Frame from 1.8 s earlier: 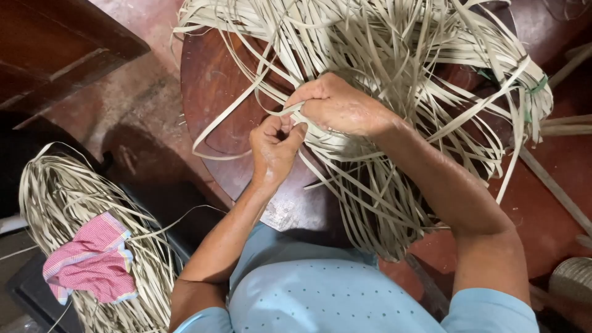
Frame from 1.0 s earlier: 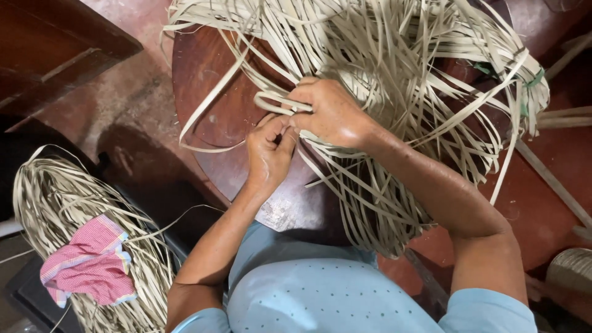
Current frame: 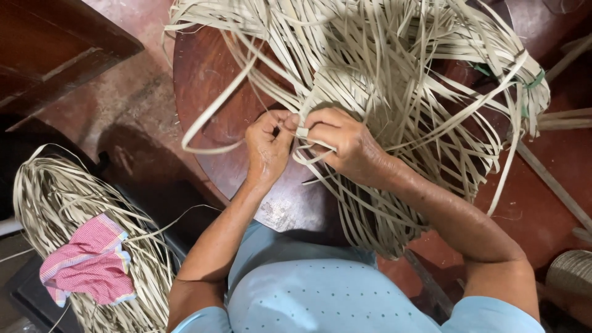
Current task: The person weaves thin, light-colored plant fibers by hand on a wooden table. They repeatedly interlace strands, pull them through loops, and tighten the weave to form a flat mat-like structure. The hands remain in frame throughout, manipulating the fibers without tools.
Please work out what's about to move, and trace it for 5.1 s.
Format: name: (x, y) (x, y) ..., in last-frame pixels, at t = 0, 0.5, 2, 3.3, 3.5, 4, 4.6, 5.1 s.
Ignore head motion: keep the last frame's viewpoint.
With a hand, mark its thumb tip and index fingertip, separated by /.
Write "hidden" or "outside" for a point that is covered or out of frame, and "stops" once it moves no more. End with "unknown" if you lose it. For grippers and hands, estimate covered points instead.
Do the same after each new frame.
left hand: (298, 116)/(298, 119) (297, 127)/(297, 122) (295, 122)/(292, 130) (295, 125)/(286, 133) (298, 122)/(295, 128) (287, 118)/(277, 138) (285, 119)/(285, 134) (297, 117)/(301, 117)
right hand: (307, 144)/(308, 143) (312, 141)/(318, 137) (308, 135)/(312, 133) (295, 106)/(297, 121) (293, 107)/(283, 116) (281, 96)/(294, 109) (303, 129)/(304, 130) (320, 142)/(329, 126)

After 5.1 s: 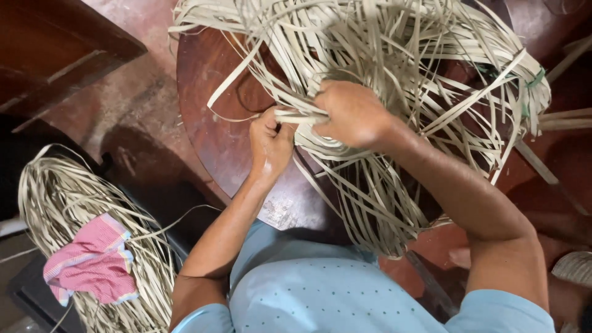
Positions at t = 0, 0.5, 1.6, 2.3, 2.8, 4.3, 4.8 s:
left hand: (299, 116)/(303, 115) (305, 113)/(304, 110) (292, 111)/(277, 134) (300, 107)/(304, 111) (304, 107)/(305, 108) (300, 103)/(279, 134) (294, 110)/(296, 124)
right hand: (321, 141)/(330, 124) (316, 125)/(320, 122) (286, 98)/(287, 101) (312, 129)/(315, 127) (314, 125)/(328, 124) (292, 94)/(300, 98) (296, 116)/(311, 109)

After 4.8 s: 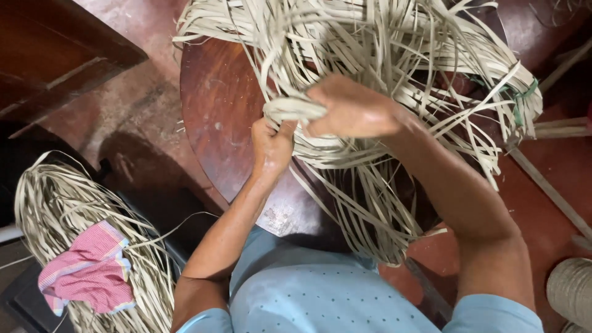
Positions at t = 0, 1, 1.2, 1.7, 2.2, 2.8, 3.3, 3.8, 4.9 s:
left hand: (293, 119)/(295, 133) (308, 117)/(310, 118) (312, 113)/(311, 115) (310, 116)/(308, 116) (310, 112)/(302, 129) (294, 111)/(295, 102) (198, 47)/(205, 42) (238, 133)/(238, 139) (308, 119)/(300, 123)
right hand: (295, 125)/(310, 118) (322, 134)/(335, 128) (317, 128)/(325, 124) (308, 108)/(318, 122) (364, 222)/(366, 222) (347, 158)/(349, 161) (354, 166)/(355, 167) (355, 168)/(358, 174) (329, 115)/(341, 108)

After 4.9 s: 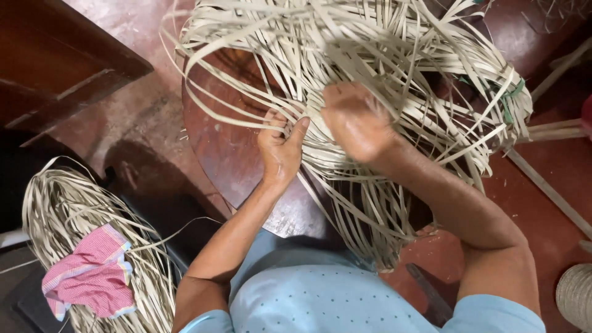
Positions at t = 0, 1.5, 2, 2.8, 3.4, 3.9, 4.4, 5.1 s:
left hand: (306, 120)/(299, 123) (321, 111)/(307, 98) (285, 125)/(271, 127) (0, 235)/(6, 247) (306, 128)/(286, 124) (210, 140)/(193, 138) (302, 125)/(292, 121) (297, 144)/(292, 144)
right hand: (327, 115)/(338, 109) (318, 112)/(316, 106) (316, 109)/(315, 106) (317, 112)/(313, 117) (328, 111)/(322, 101) (327, 115)/(320, 104) (324, 121)/(329, 100) (328, 118)/(322, 100)

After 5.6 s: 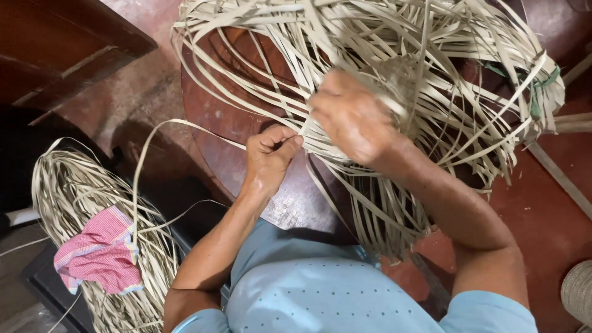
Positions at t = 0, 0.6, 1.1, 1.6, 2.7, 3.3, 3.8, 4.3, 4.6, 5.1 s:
left hand: (303, 137)/(302, 133) (299, 124)/(298, 127) (303, 126)/(303, 130) (301, 121)/(305, 123) (312, 126)/(307, 117) (311, 130)/(303, 124) (300, 122)/(303, 120) (293, 124)/(296, 127) (298, 123)/(301, 132) (293, 119)/(296, 130)
right hand: (317, 117)/(311, 108) (299, 122)/(303, 127) (295, 115)/(299, 121) (311, 125)/(312, 131) (323, 130)/(322, 133) (310, 109)/(298, 108) (335, 136)/(334, 146) (306, 109)/(289, 108) (284, 117)/(280, 127) (298, 125)/(294, 115)

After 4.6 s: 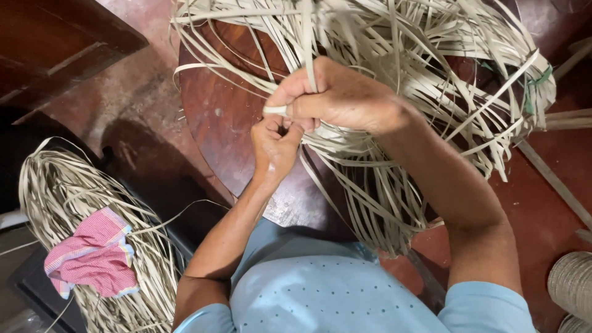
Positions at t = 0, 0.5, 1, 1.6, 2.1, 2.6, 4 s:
left hand: (299, 121)/(302, 130) (293, 118)/(297, 128) (299, 117)/(300, 119) (302, 115)/(303, 116) (302, 118)/(299, 123) (305, 116)/(292, 132) (314, 109)/(315, 106)
right hand: (288, 114)/(283, 125) (299, 123)/(295, 113) (316, 123)/(312, 117) (319, 118)/(319, 130) (315, 109)/(308, 120) (292, 96)/(309, 101) (325, 126)/(339, 125)

